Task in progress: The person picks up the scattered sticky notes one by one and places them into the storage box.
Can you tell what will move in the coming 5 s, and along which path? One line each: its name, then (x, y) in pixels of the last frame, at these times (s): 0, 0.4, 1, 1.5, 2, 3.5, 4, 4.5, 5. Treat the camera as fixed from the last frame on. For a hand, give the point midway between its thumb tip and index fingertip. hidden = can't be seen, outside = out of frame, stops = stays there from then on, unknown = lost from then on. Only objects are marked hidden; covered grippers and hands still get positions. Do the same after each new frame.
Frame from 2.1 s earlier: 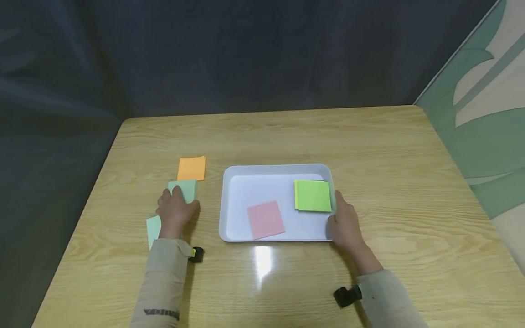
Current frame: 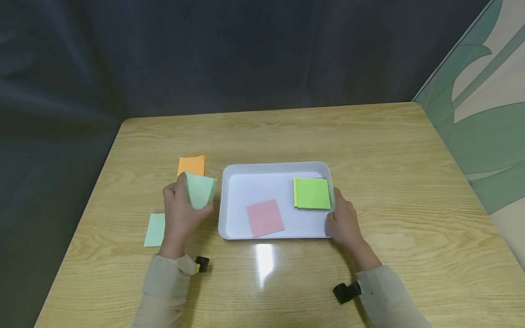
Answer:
mint green sticky note pad: (199, 190) (231, 196) (265, 213) stops
mint green sticky note pad: (162, 230) (162, 230) (162, 230) (162, 230) (162, 230) (162, 230) (165, 229) (168, 229) (181, 217)
left hand: (203, 188) (234, 195) (269, 211) (275, 214) (272, 215) (187, 222) (177, 225) (180, 226) (188, 214)

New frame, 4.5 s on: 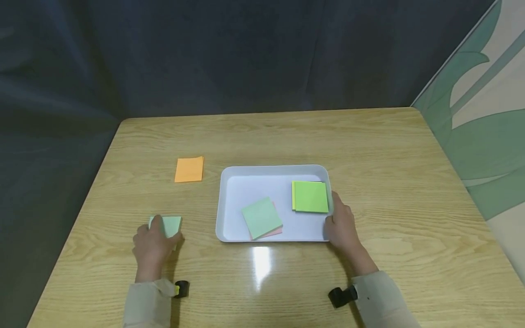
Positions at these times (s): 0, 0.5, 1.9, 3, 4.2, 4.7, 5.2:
mint green sticky note pad: (165, 230) (178, 218) (254, 211) (262, 216) stops
left hand: (176, 227) (185, 215) (263, 212) (277, 217) (215, 183) (202, 180) (200, 177)

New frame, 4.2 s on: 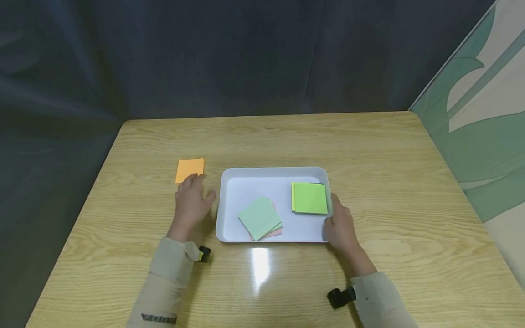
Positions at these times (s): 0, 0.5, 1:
left hand: (216, 184) (203, 181) (201, 178)

